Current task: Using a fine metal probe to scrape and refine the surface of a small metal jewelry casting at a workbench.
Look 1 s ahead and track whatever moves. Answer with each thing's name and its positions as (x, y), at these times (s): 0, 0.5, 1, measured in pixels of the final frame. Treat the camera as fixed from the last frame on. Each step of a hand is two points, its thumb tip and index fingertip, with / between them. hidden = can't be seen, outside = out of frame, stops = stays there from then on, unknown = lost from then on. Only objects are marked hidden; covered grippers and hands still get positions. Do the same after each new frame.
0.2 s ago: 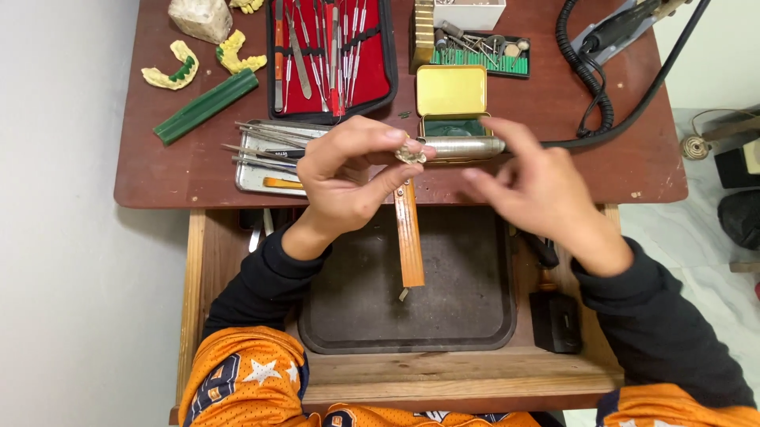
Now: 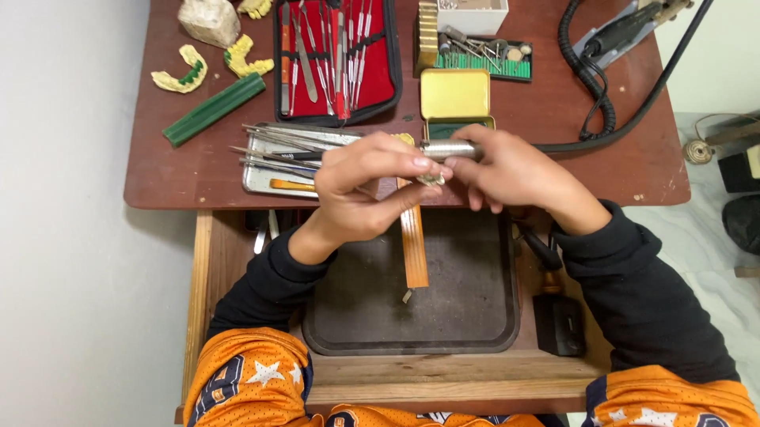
small metal jewelry casting: (431, 179) (430, 185) (426, 210)
silver rotary tool handpiece with black cable: (461, 149) (571, 209) (674, 239)
left hand: (441, 191)/(429, 165) (442, 198)/(423, 176) (429, 226)/(410, 203)
right hand: (453, 167)/(447, 148) (576, 195)/(577, 181) (740, 258)/(660, 226)

